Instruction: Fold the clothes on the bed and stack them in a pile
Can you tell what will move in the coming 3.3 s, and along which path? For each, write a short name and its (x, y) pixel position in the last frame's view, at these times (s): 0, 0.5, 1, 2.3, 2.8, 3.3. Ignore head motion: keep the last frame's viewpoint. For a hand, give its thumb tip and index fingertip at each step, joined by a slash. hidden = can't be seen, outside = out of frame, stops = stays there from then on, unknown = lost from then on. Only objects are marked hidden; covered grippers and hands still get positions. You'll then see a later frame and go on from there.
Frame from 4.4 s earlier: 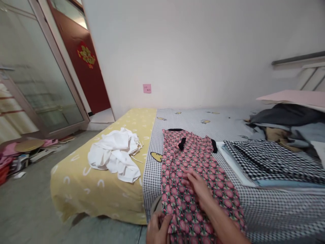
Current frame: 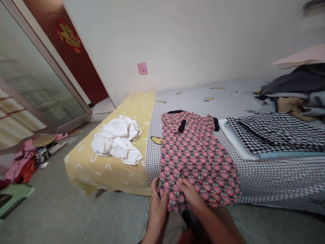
pink floral shirt with black collar: (194, 155) (189, 158) (190, 156) (182, 148) (181, 146) (180, 155)
left hand: (167, 187)/(158, 177) (160, 191)/(153, 184) (172, 183)/(177, 171) unknown
right hand: (174, 181)/(175, 185) (178, 184)/(180, 187) (238, 180)/(235, 180) (210, 128)/(207, 130) (181, 111)/(183, 109) (197, 156)/(193, 152)

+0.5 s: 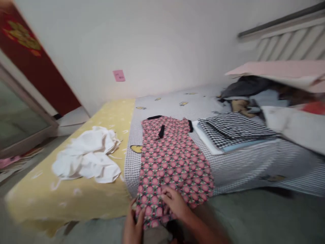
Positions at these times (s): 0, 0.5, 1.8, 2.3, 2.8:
pink floral shirt with black collar: (170, 163) (171, 161) (164, 154) (162, 152) (161, 162)
left hand: (143, 207)/(137, 199) (155, 194)/(159, 180) unknown
right hand: (161, 194)/(163, 196) (212, 176)/(211, 176) (186, 131)/(184, 133) (159, 118)/(161, 115) (176, 160)/(173, 157)

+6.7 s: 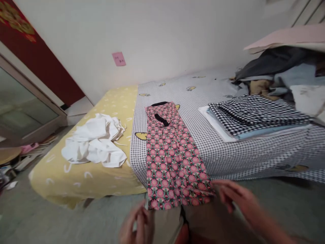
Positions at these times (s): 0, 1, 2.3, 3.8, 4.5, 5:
pink floral shirt with black collar: (172, 152) (166, 134) (164, 133) (170, 156) (163, 139) (164, 140)
right hand: (221, 187)/(210, 185) (185, 136)/(183, 134) (169, 143)/(164, 135) (211, 167)/(204, 167) (173, 113)/(172, 115) (168, 115)/(167, 105)

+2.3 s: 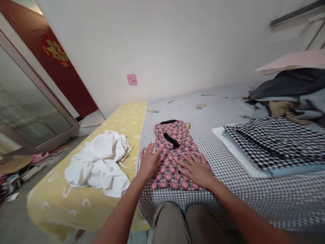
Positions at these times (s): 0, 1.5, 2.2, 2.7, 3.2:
pink floral shirt with black collar: (174, 156) (183, 191) (173, 165) (174, 165) (172, 167)
left hand: (159, 157)/(162, 148) (157, 241)/(163, 228) (150, 140)/(152, 145) (152, 141)/(154, 147) (147, 140)/(144, 135)
right hand: (180, 170)/(175, 159) (242, 220)/(232, 217) (186, 136)/(183, 137) (179, 137)/(179, 126) (162, 157)/(162, 148)

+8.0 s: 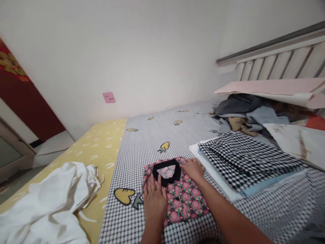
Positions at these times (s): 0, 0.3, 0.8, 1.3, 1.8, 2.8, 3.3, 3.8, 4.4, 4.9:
left hand: (160, 187)/(159, 175) (160, 188)/(159, 175) (162, 187)/(159, 174) (161, 187)/(160, 174) (161, 186)/(159, 174) (128, 195)/(134, 186) (143, 179)/(145, 189) (139, 178)/(135, 174) (141, 182)/(143, 177) (146, 231)/(148, 225)
right hand: (181, 164)/(185, 162) (185, 165)/(186, 156) (203, 175)/(198, 173) (185, 174)/(192, 183) unknown

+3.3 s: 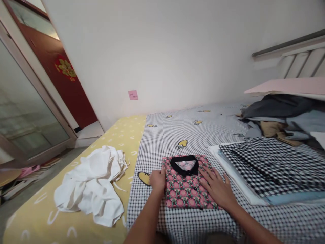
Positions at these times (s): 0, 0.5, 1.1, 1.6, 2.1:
left hand: (162, 167)/(163, 176) (159, 165)/(155, 162) (161, 169)/(162, 165) (166, 204)/(166, 203) (172, 205)/(168, 202)

